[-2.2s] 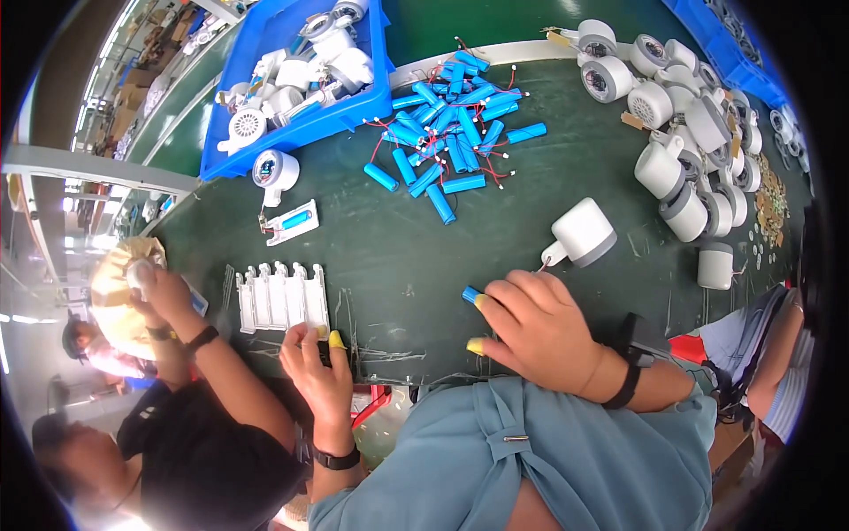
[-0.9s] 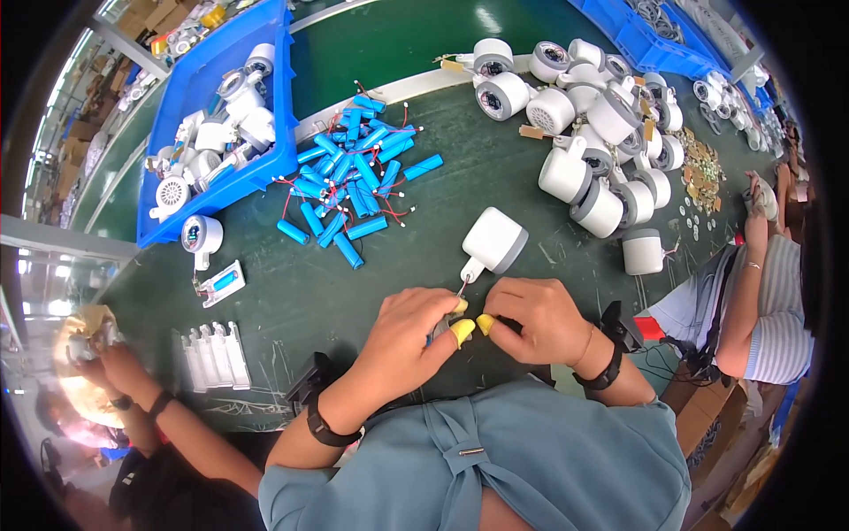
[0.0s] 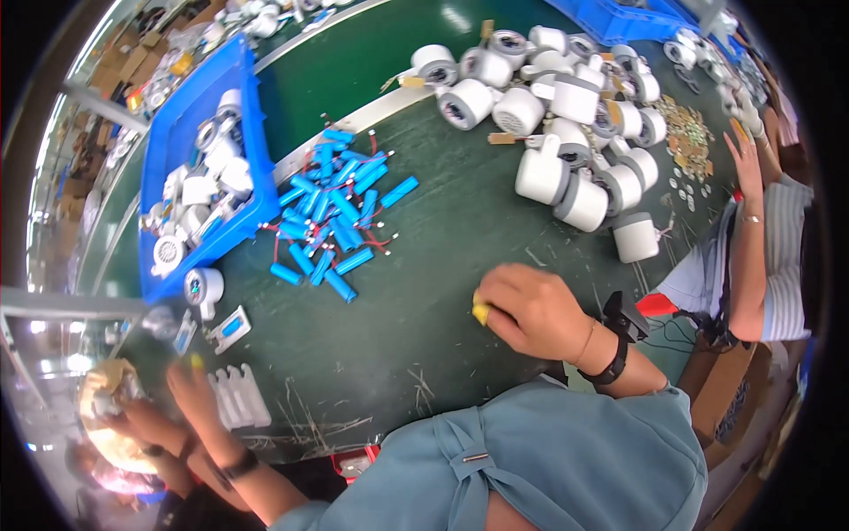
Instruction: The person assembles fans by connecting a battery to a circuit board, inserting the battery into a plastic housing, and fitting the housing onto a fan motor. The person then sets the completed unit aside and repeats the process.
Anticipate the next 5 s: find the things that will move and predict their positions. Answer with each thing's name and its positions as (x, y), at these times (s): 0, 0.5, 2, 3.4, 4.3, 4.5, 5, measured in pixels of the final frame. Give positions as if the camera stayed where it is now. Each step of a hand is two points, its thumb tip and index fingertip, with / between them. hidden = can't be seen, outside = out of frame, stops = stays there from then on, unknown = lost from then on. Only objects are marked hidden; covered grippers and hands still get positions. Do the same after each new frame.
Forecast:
white fan head with grey rim: (519, 112) (519, 112) (483, 200) (478, 226) (475, 230) stops
white plastic housing: (255, 396) (330, 388) (399, 387) stops
white plastic housing: (239, 397) (307, 371) (385, 338) stops
white plastic housing: (224, 398) (282, 363) hidden (333, 350) stops
blue battery with wire: (399, 191) (399, 191) (461, 270) hidden (422, 297) (419, 285) (415, 286)
left hand: (189, 367)/(172, 362) (304, 402)/(282, 387) (414, 257)/(421, 244) (446, 321)/(450, 302) (452, 324)/(456, 314) (451, 323)/(453, 308) (444, 324)/(442, 309)
right hand: (493, 313)/(490, 301) (494, 153)/(502, 136) (488, 289)/(479, 289) (480, 315)/(465, 318) (476, 318)/(473, 312) (470, 324)/(477, 317) (454, 331)/(470, 323)

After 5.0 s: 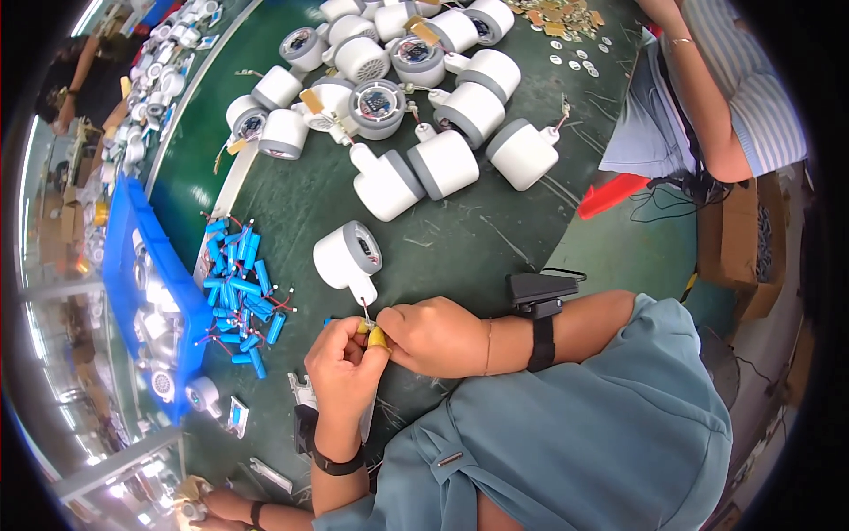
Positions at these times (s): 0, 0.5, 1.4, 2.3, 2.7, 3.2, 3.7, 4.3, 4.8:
white fan head with grey rim: (348, 255) (347, 258) (344, 256) (348, 290) (348, 290) (344, 359) (218, 438) (202, 435) (202, 435)
white fan head with grey rim: (247, 117) (247, 117) (247, 117) (247, 117) (247, 117) (247, 117) (247, 117) (247, 117) (230, 184)
white plastic housing: (362, 412) (362, 412) (362, 412) (380, 403) hidden hidden hidden (233, 454) (233, 454)
blue battery with wire: (328, 323) (344, 318) (379, 308) (407, 382) hidden hidden hidden (232, 457) (232, 457)
left hand: (377, 340)/(366, 329) (372, 342)/(368, 329) (335, 427)/(314, 413) (393, 425)/(355, 403) (408, 380)/(389, 354) (363, 398)/(348, 386) (226, 461)/(213, 453) (298, 425)/(284, 412) (279, 380)/(263, 364)
right hand: (388, 342)/(397, 330) (388, 346)/(393, 331) (398, 351)/(375, 331) (401, 393)/(381, 392) (414, 327)/(410, 325) (413, 298)/(406, 292) (412, 296)/(404, 291) (233, 168)/(240, 167) (204, 154)/(214, 156)

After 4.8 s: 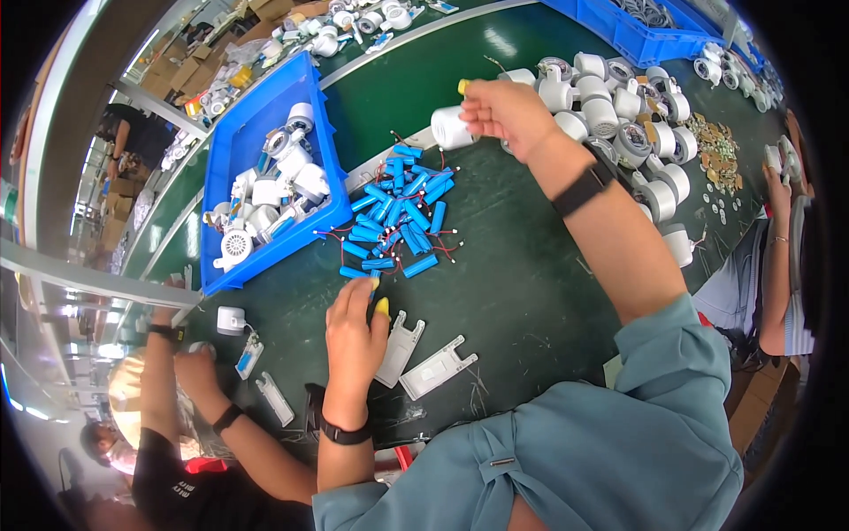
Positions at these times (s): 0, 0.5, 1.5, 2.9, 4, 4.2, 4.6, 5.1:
white fan head with grey rim: (452, 127) (498, 235) (497, 240) (497, 253) (494, 255) (492, 255) stops
blue battery with wire: (374, 279) (357, 281) (363, 326) (447, 354) (464, 372) (461, 373) (450, 361) (463, 361)
left hand: (375, 313)/(374, 290) (365, 321)/(356, 302) (325, 306)/(323, 290) (477, 339)/(479, 321) (487, 352)/(485, 333) (486, 353)/(484, 335) (478, 339)/(477, 318) (479, 341)/(478, 328)
right hand: (462, 90)/(461, 98) (515, 292)/(505, 293) (510, 310)/(499, 307) (510, 330)/(496, 336) (506, 333)/(496, 340) (502, 335)/(491, 340) (502, 338)/(504, 333) (496, 344)/(507, 338)

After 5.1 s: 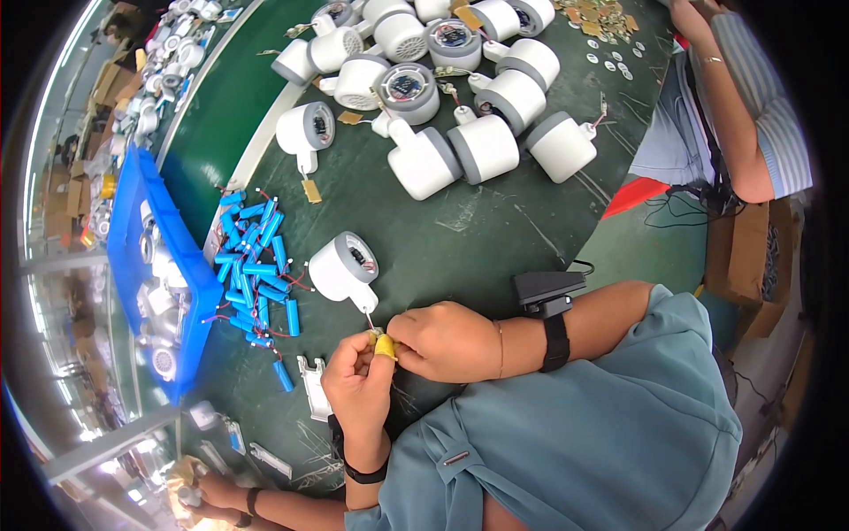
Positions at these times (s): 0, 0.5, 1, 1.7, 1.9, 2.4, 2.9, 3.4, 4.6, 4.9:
white fan head with grey rim: (344, 267) (343, 265) (347, 258) (348, 266) (348, 266) (348, 266) (305, 418) (227, 458) stops
white fan head with grey rim: (305, 129) (305, 129) (305, 129) (305, 129) (305, 129) (305, 129) (305, 129) (309, 123) (310, 246) (306, 264)
white plastic housing: hidden hidden (352, 393) (332, 413) (333, 412) hidden hidden hidden (214, 445) (214, 445)
blue battery with wire: (378, 374) (390, 369) (385, 369) (336, 407) (340, 407) hidden hidden hidden (215, 448) (215, 448)
blue battery with wire: (283, 376) (283, 376) (283, 376) (283, 376) (283, 376) (283, 376) (283, 376) (283, 376) (321, 383) (330, 385)
left hand: (385, 349)/(378, 336) (373, 361)/(357, 342) (366, 422)/(340, 407) (387, 405)/(341, 388) (387, 405)/(337, 387) (409, 363)/(379, 336) (272, 452)/(263, 438) (261, 414)/(243, 406) (266, 399)/(256, 387) (343, 366)/(338, 352)
right hand: (399, 348)/(407, 339) (422, 325)/(427, 316) (427, 348)/(400, 347) (383, 375)/(368, 378) (388, 375)/(373, 379) (415, 243)/(391, 226) (399, 288)/(380, 274) (333, 186)/(343, 169) (382, 297)/(382, 308) (375, 320)/(376, 334)

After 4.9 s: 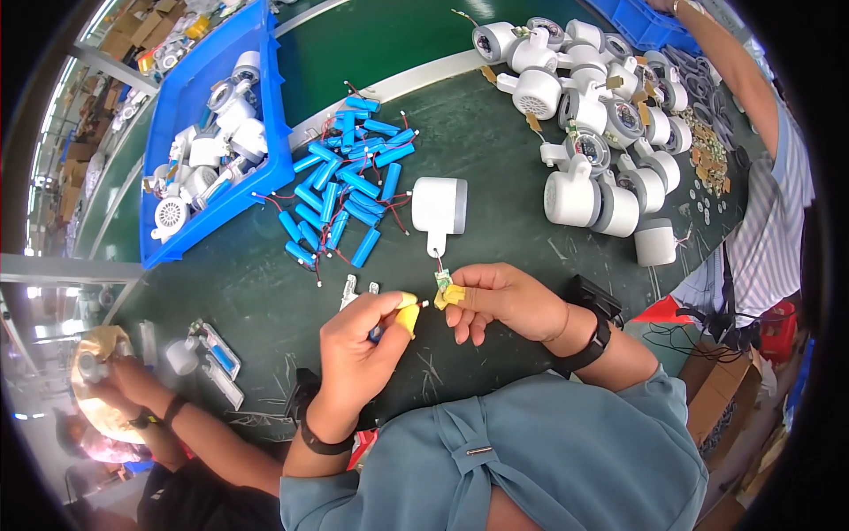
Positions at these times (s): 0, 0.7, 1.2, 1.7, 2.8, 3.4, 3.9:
white fan head with grey rim: (439, 206) (439, 211) (438, 236) (441, 228) (441, 220) stops
left hand: (392, 321)/(399, 305) (423, 316)/(426, 295) (414, 337)/(433, 322) (408, 324)/(417, 311) (427, 324)/(428, 308) (424, 312)/(422, 293) (414, 308)/(419, 293)
right hand: (454, 293)/(443, 306) (454, 299)/(445, 317) (456, 312)/(453, 335) (443, 314)/(435, 332) (446, 309)/(444, 314) (441, 316)/(452, 313) (435, 319)/(444, 314)

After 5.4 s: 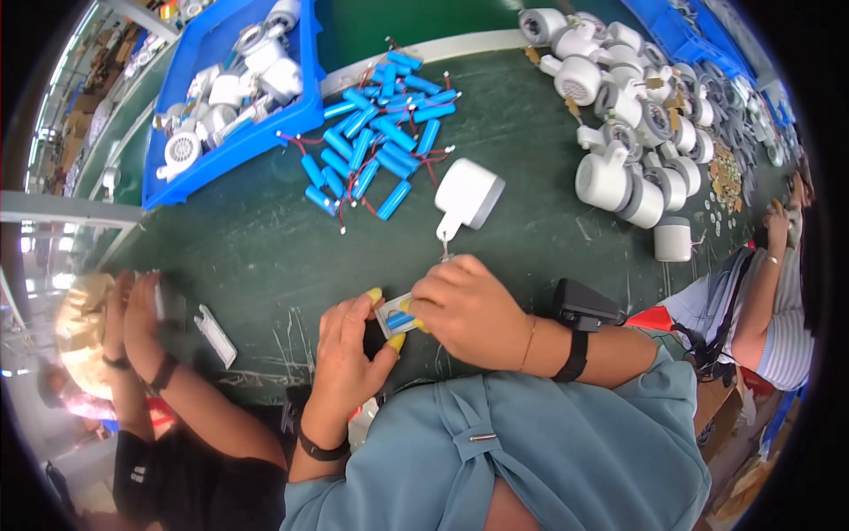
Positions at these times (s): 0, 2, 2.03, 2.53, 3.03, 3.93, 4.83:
white fan head with grey rim: (604, 182) (604, 182) (604, 182) (604, 182) (604, 182) hidden (507, 187)
white plastic housing: (398, 316) (192, 283) stops
blue battery with wire: (401, 319) (194, 286) stops
blue battery with wire: (394, 200) (398, 231) (393, 252) (318, 320) hidden hidden hidden
left hand: (389, 343)/(373, 294) (367, 254)/(367, 227) (360, 261)/(361, 238) (305, 288)/(302, 263) (331, 303)/(341, 285) (320, 288)/(323, 275) (429, 263)/(442, 246)
right hand: (432, 322)/(417, 310) outside outside (555, 469)/(533, 476) (522, 314)/(502, 294) (545, 155)/(541, 146) (469, 248)/(444, 243)

